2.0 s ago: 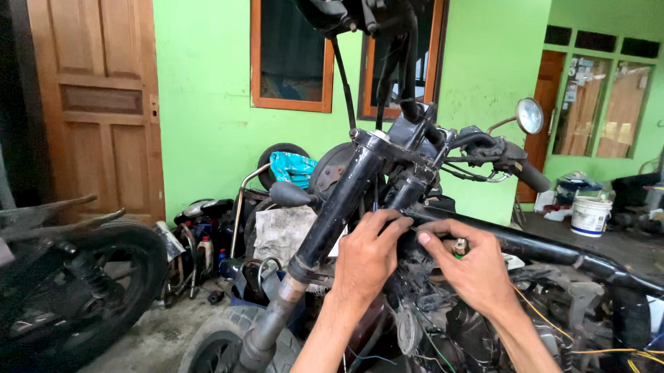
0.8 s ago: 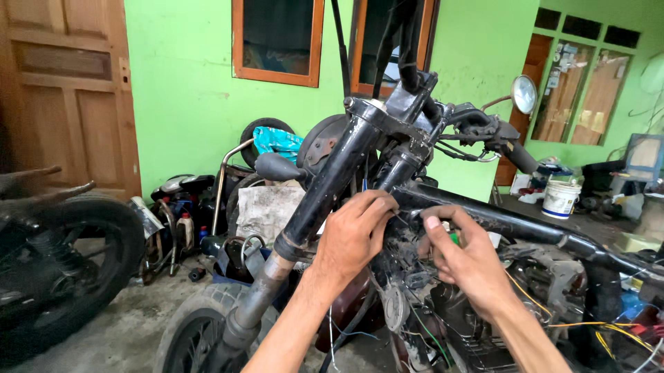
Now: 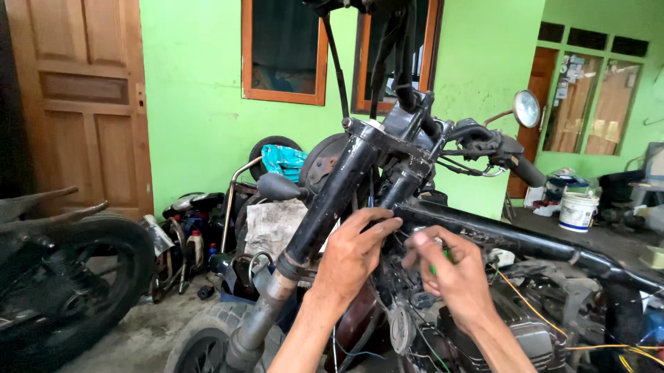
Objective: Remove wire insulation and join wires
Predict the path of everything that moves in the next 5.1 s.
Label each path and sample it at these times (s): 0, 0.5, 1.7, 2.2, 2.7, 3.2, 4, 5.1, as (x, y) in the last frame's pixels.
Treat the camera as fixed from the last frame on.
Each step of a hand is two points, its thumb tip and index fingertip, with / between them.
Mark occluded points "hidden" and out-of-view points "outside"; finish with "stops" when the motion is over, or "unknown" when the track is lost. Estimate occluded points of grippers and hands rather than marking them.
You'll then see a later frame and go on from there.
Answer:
green lighter: (442, 257) (426, 263) (414, 262) (444, 236) (429, 239) (423, 235) (375, 228) (388, 221)
thin green wire: (400, 235) (400, 232) (353, 214) (384, 200) (388, 209) (377, 208) (366, 202) (368, 201)
left hand: (384, 228)/(400, 223) (385, 227)/(398, 223) (348, 199)/(359, 195) (354, 209)/(366, 207) (379, 241)/(389, 245) (366, 206)/(376, 197) (350, 206)/(363, 198) (349, 206)/(359, 198)
right hand: (414, 237)/(406, 251) (427, 225)/(406, 254) (382, 241)/(378, 247) (413, 210)/(408, 216) (395, 212)/(390, 213) (396, 218)/(389, 214) (380, 237)/(384, 217) (381, 232)/(386, 220)

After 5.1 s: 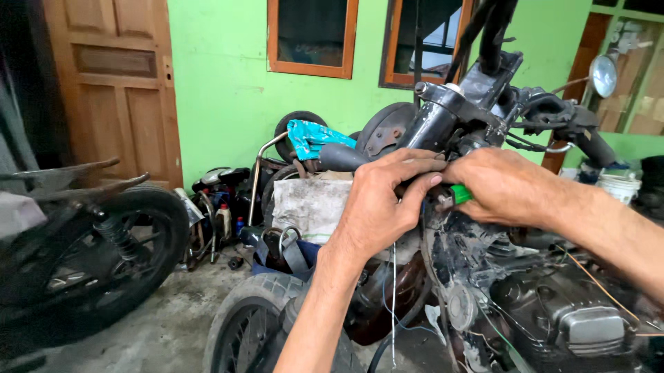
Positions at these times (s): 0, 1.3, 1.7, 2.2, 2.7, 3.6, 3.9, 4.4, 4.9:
green lighter: (455, 195) (471, 223) (544, 215) (556, 223) (559, 218) (502, 237) stops
thin green wire: (443, 172) (460, 192) (484, 182) (488, 194) (490, 195) (491, 201) stops
left hand: (436, 176)/(447, 168) (446, 182)/(455, 174) (470, 183)/(473, 182) (469, 199)/(487, 196) (472, 201)/(488, 190) (481, 201)/(487, 197) stops
right hand: (447, 206)/(453, 194) (459, 223)/(466, 216) (494, 188)/(496, 184) (488, 204)/(494, 196) (495, 203)/(493, 197) (506, 213)/(487, 237) (502, 213)/(480, 241) stops

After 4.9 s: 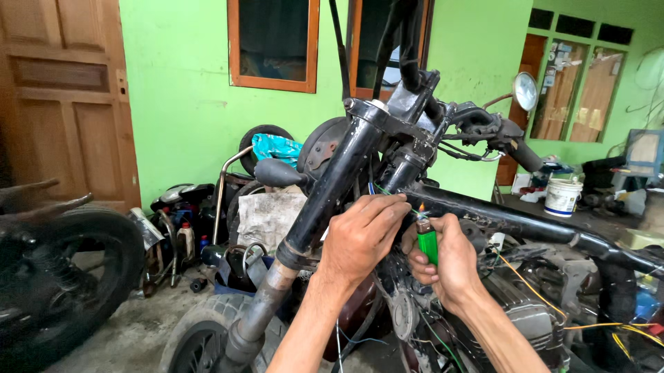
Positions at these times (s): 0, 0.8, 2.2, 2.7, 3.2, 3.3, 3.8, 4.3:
green lighter: (427, 242) (430, 246) (470, 229) (457, 241) (458, 290) (459, 274) (424, 249) (435, 249)
left hand: (401, 210)/(407, 207) (401, 211)/(407, 207) (401, 210)/(408, 207) (381, 215)/(408, 209) (388, 208)/(403, 209) (391, 208)/(402, 210) (387, 207)/(399, 211) (383, 209)/(398, 213)
right hand: (434, 220)/(410, 248) (436, 224)/(414, 249) (429, 213)/(424, 231) (419, 232)/(426, 252) (415, 283)/(437, 311) (454, 238)/(433, 273) (424, 224)/(409, 252) (443, 213)/(416, 245)

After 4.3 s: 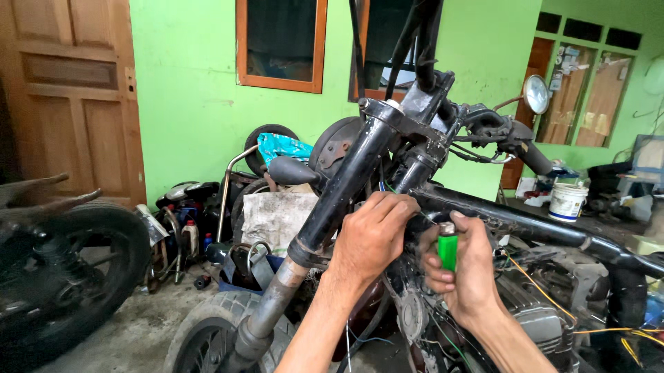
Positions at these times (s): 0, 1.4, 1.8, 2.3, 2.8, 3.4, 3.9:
green lighter: (447, 249) (487, 236) (491, 219) (480, 231) (485, 226) (440, 238) (434, 240)
left hand: (397, 208)/(412, 212) (400, 211)/(417, 210) (411, 212)/(421, 219) (407, 210)/(415, 214) (400, 208)/(412, 207) stops
right hand: (456, 213)/(428, 245) (437, 222)/(436, 222) (445, 200)/(442, 198) (431, 216)/(451, 192) (431, 211)/(446, 195) (445, 216)/(426, 240) (440, 218)/(419, 244)

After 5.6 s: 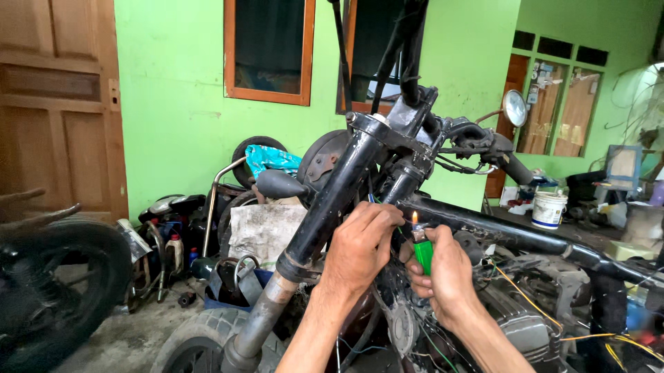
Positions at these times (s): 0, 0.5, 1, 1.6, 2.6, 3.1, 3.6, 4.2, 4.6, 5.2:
green lighter: (423, 253) (420, 250) (424, 253) (450, 240) (459, 362) (458, 301) (411, 254) (457, 225) (457, 216) (469, 217)
thin green wire: (407, 221) (405, 220) (406, 222) (406, 221) (374, 198) (384, 219) (384, 217) (402, 197) (396, 200) (412, 203)
thin blue wire: hidden hidden hidden hidden hidden (369, 215) (369, 215) (364, 212) (351, 211) (361, 215)
left hand: (388, 218)/(399, 223) (387, 218)/(397, 223) (388, 218)/(398, 222) (387, 218)/(398, 221) (368, 237)/(410, 213) (331, 201)/(327, 210) (375, 261)/(330, 257) (338, 242)/(328, 252) (321, 235)/(318, 250) (318, 238)/(319, 255)
right hand: (432, 230)/(411, 256) (428, 229)/(405, 254) (435, 235)/(406, 257) (417, 222)/(424, 254) (412, 347)/(418, 352) (427, 280)/(431, 293) (382, 242)/(385, 242) (419, 211)/(416, 220) (417, 214)/(413, 220) (426, 219)/(421, 227)

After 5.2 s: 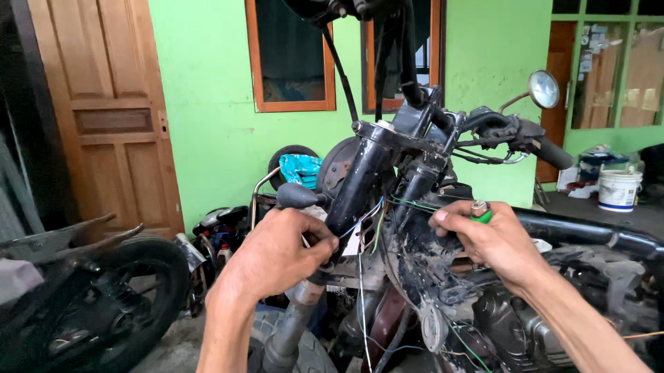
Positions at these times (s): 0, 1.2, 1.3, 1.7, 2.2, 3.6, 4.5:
green lighter: (480, 212) (508, 222) (519, 225) (493, 230) (484, 229) (479, 236) (459, 261)
thin green wire: (413, 204) (439, 219) (438, 220) (433, 219) (427, 218) (426, 225) (418, 226)
left hand: (325, 244)/(329, 260) (417, 215)/(424, 211) (413, 218)/(424, 208) (414, 211)/(422, 210) (410, 215)/(422, 211) (412, 222)/(422, 219) (407, 222)/(414, 225)
right hand: (436, 217)/(432, 225) (462, 227)/(450, 236) (476, 227)/(458, 231) (447, 225)/(444, 223) (444, 223)/(442, 224) (437, 228)/(439, 234) (438, 231)/(433, 222)

